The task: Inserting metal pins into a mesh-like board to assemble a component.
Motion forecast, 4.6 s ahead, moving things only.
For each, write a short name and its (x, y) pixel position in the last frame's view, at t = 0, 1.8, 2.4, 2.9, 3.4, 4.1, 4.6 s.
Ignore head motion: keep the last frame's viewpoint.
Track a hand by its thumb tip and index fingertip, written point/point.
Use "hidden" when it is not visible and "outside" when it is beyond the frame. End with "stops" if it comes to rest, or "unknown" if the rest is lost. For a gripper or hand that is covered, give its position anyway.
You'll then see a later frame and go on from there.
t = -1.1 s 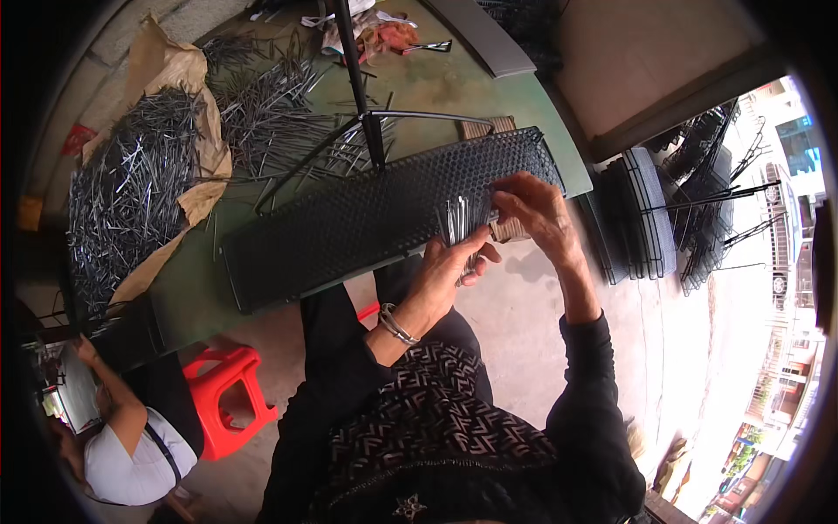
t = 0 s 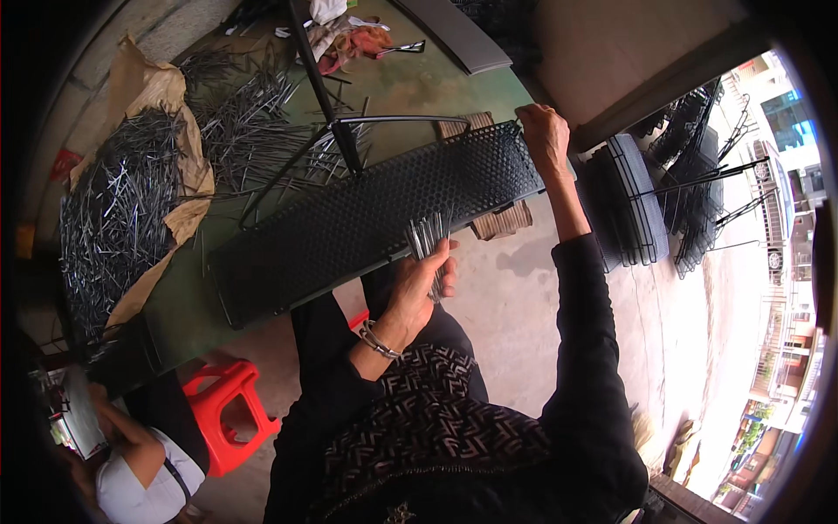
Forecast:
bundle of metal pins: (429, 246) (431, 243) (438, 242) (439, 235) (438, 229) (435, 237) (438, 237)
few thin metal pins: hidden hidden hidden hidden hidden (482, 204) (531, 128)
left hand: (448, 240)/(454, 248) (451, 235)/(460, 237) (451, 241)/(462, 248) (459, 231)/(468, 234) (462, 224)/(471, 226) (462, 229)/(470, 227) (451, 235)/(460, 235)
right hand: (521, 111)/(523, 109) (551, 124)/(549, 123) (540, 115)/(539, 112) (525, 117)/(525, 112) (492, 159)/(489, 162) (512, 170)/(505, 172) (553, 117)/(551, 115)

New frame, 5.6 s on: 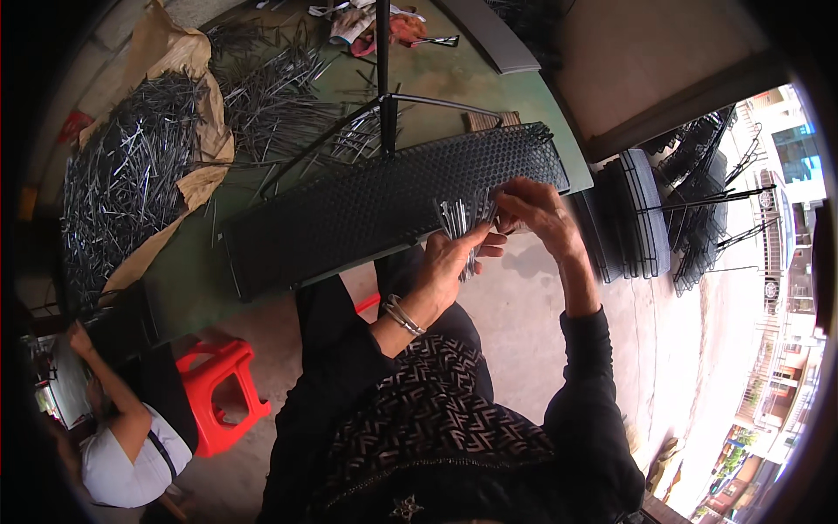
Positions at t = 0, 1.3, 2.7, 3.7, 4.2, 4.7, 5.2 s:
few thin metal pins: (491, 212) (546, 127) hidden hidden hidden hidden hidden
left hand: (487, 223)/(494, 230) (474, 225)/(483, 231) (485, 222)/(492, 228) (468, 226)/(476, 231) (479, 221)/(488, 227) (487, 228)/(494, 234) (487, 224)/(495, 227)
right hand: (501, 196)/(497, 198) (565, 119)/(563, 116) (508, 189)/(502, 192) (556, 128)/(557, 123) (495, 190)/(490, 193) (502, 200)/(498, 206) (529, 190)/(523, 192)

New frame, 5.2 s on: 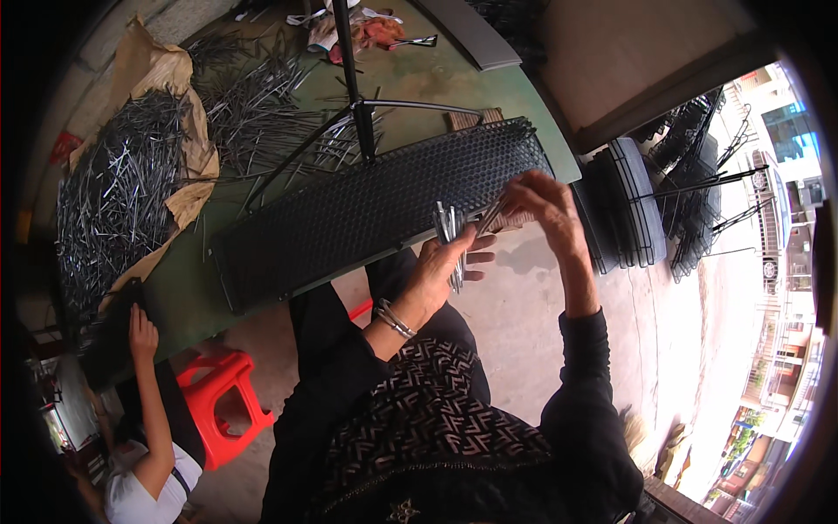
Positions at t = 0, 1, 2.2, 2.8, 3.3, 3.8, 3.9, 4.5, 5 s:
few thin metal pins: (490, 216) (549, 135) hidden hidden hidden hidden hidden hidden hidden
few thin metal pins: hidden hidden hidden hidden hidden hidden hidden (476, 215) (534, 117)
left hand: (475, 224)/(483, 226) (462, 228)/(475, 237) (463, 225)/(473, 238) (477, 220)/(488, 231) (455, 223)/(465, 230) (460, 222)/(473, 227) (465, 221)/(480, 226) (472, 223)/(483, 228) (464, 227)/(474, 232)
right hand: (516, 188)/(510, 190) (572, 130)/(569, 127) (550, 136)/(547, 132) (539, 149)/(540, 157) (591, 132)/(588, 130) (551, 130)/(555, 128) (551, 133)/(558, 130) (486, 195)/(483, 197) (556, 109)/(552, 107)

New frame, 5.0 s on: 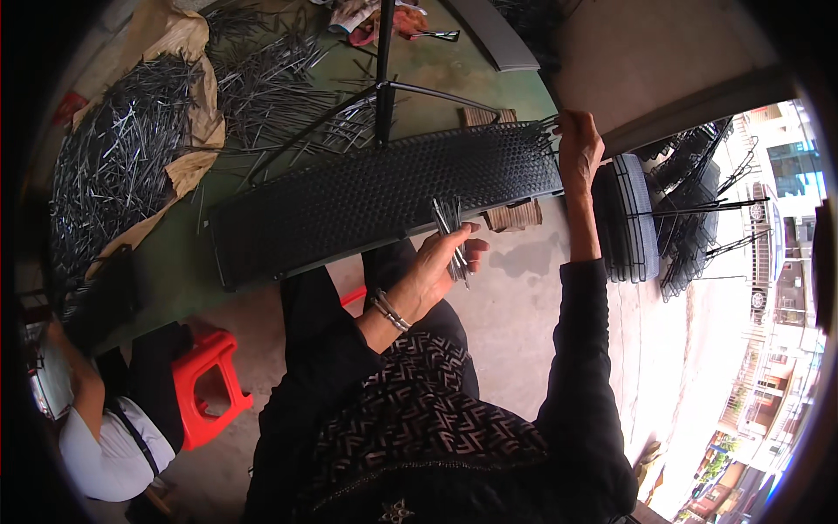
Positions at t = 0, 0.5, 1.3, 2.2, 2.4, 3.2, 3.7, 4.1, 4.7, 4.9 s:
bundle of metal pins: (452, 228) (454, 226) (454, 218) (451, 215) (449, 214) (454, 222) (452, 217) (453, 211) (457, 220) (459, 218)
few thin metal pins: hidden hidden hidden hidden (483, 211) (549, 136) hidden hidden hidden hidden
right hand: (569, 116)/(565, 114) (560, 114)/(560, 113) (543, 116)/(543, 113) (494, 187)/(492, 193) (493, 190)/(490, 193) (572, 131)/(568, 129) (554, 131)/(557, 130) (554, 134)/(559, 135) (495, 194)/(492, 201) (506, 191)/(502, 196)

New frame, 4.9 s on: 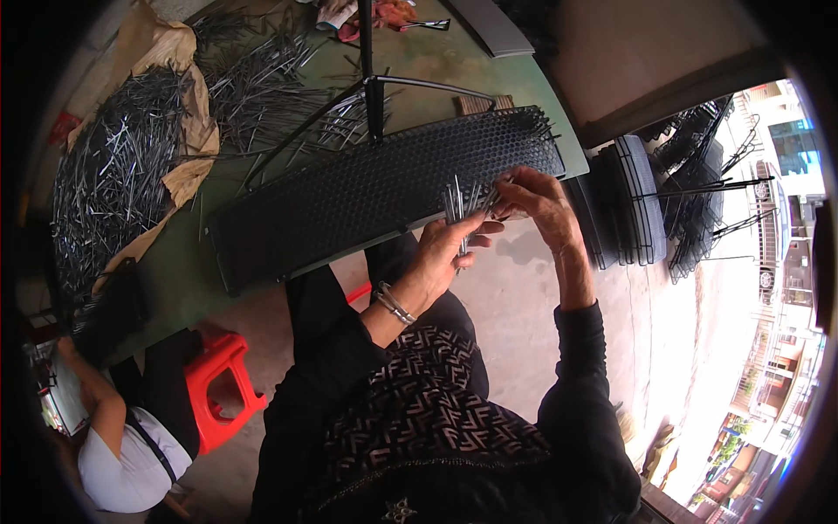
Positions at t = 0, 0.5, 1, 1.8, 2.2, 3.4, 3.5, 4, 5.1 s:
few thin metal pins: (488, 202) (560, 130) (551, 132) hidden hidden hidden hidden hidden hidden
few thin metal pins: hidden hidden hidden hidden (483, 208) (560, 139) (555, 144) hidden hidden
right hand: (506, 180)/(502, 184) (585, 125)/(582, 122) (568, 129)/(565, 128) (529, 159)/(521, 158) (494, 202)/(489, 207) (586, 138)/(583, 136) (574, 138)/(573, 136) (566, 134)/(567, 126) (580, 140)/(579, 138)

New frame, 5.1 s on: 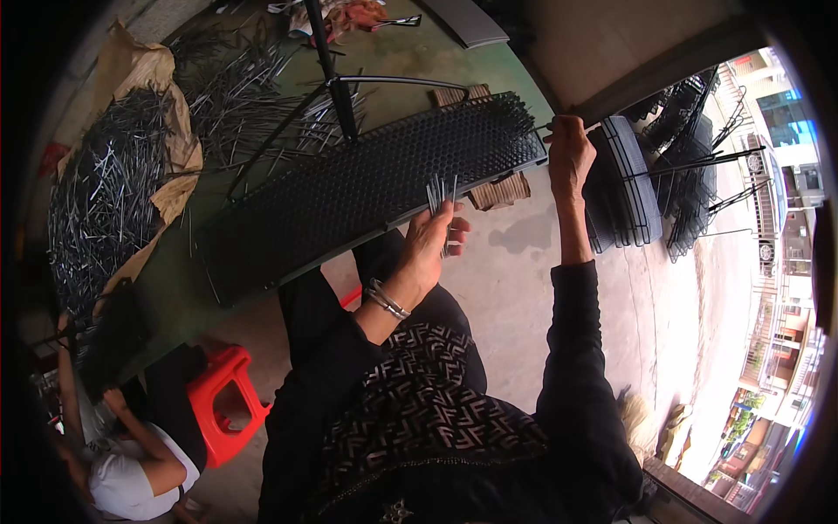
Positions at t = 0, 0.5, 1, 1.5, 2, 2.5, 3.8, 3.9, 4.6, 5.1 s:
bundle of metal pins: (441, 203) (449, 204) (431, 206) (432, 205) (442, 201) (453, 208) (459, 206) (463, 204) (463, 209) (470, 230)
few thin metal pins: hidden (469, 194) (539, 143) (537, 135) hidden hidden hidden hidden hidden hidden
left hand: (453, 200)/(459, 210) (469, 198)/(481, 209) (443, 200)/(455, 213) (442, 205)/(455, 211) (452, 202)/(465, 211) (471, 212)/(482, 217) (468, 208)/(487, 221) (468, 206)/(488, 219) (472, 209)/(495, 224) (484, 226)/(499, 239)
right hand: (558, 122)/(557, 119) (477, 179)/(479, 191) (562, 138)/(556, 137) (559, 130)/(558, 133) (539, 128)/(543, 126) (486, 186)/(480, 194) (544, 119)/(545, 119) (542, 118)/(544, 118) (525, 142)/(524, 147) (480, 213)/(472, 212)

